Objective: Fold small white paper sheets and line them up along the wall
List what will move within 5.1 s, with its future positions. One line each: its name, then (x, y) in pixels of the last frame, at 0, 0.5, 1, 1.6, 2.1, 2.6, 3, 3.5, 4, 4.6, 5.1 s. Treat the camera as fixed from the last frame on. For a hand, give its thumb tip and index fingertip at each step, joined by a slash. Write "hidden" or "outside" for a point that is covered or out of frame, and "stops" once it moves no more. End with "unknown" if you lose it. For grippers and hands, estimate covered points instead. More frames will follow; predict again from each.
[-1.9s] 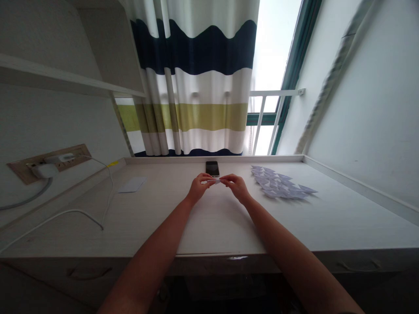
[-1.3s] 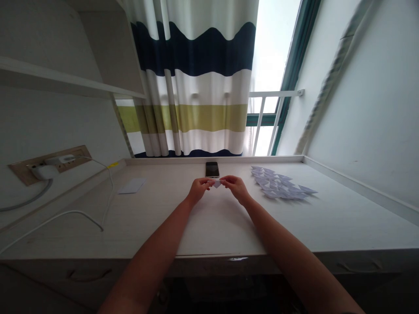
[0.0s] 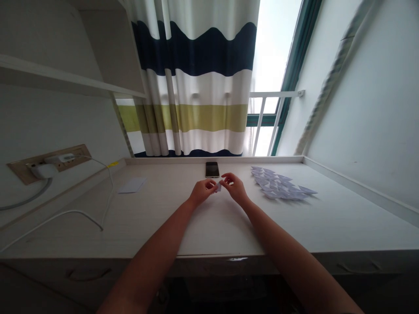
left hand: (220, 187)/(217, 187) (219, 185)/(218, 185) (220, 187)/(218, 184) (218, 185)/(217, 180) (216, 183)/(216, 180) (215, 182)/(213, 179) (217, 183)/(216, 180) (216, 181)/(216, 180) (217, 181)/(217, 179) (218, 182)/(217, 183) (221, 188)/(220, 187)

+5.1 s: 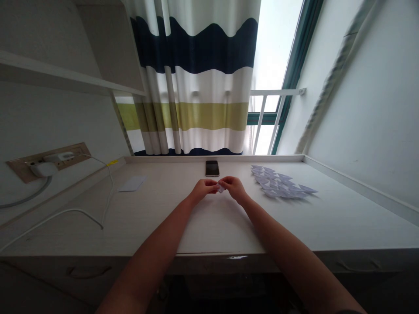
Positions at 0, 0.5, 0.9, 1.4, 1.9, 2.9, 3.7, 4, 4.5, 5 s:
small folded white paper: (220, 187) (218, 183) (216, 183) (214, 181) (213, 180) (213, 179) (214, 181) (212, 180) (212, 179) (216, 179)
left hand: (221, 187)/(220, 185) (218, 184)/(218, 182) (218, 183)/(216, 182) (216, 181)/(213, 180) stops

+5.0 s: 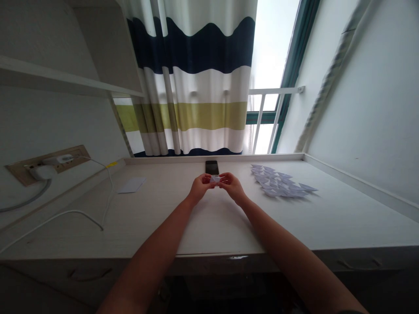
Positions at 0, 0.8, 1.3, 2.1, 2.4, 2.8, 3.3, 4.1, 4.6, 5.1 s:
small folded white paper: (215, 179) (217, 181) (215, 181) (214, 185) (214, 186) (212, 187) (215, 186) (215, 181) stops
right hand: (216, 183)/(220, 177) (219, 181)/(221, 182) (219, 180)/(220, 180) (216, 184)/(217, 185) (215, 184)/(217, 184) (215, 185)/(215, 185) (216, 182)/(217, 180) stops

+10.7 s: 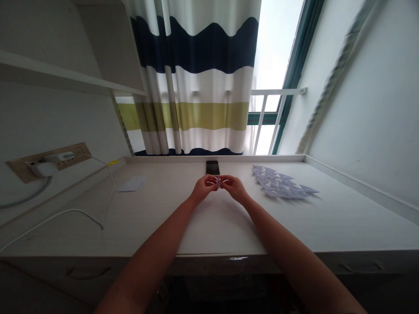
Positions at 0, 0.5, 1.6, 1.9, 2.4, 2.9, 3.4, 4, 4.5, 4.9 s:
left hand: (220, 185)/(217, 182) (218, 182)/(216, 179) (220, 184)/(217, 182) (220, 184)/(216, 181) (218, 181)/(216, 181) (213, 175)/(210, 176) (215, 176)/(212, 174) (218, 180)/(214, 178) stops
right hand: (218, 183)/(216, 178) (219, 181)/(216, 179) (218, 184)/(218, 183) (218, 183)/(217, 183) (219, 182)/(219, 183) (223, 176)/(225, 176) stops

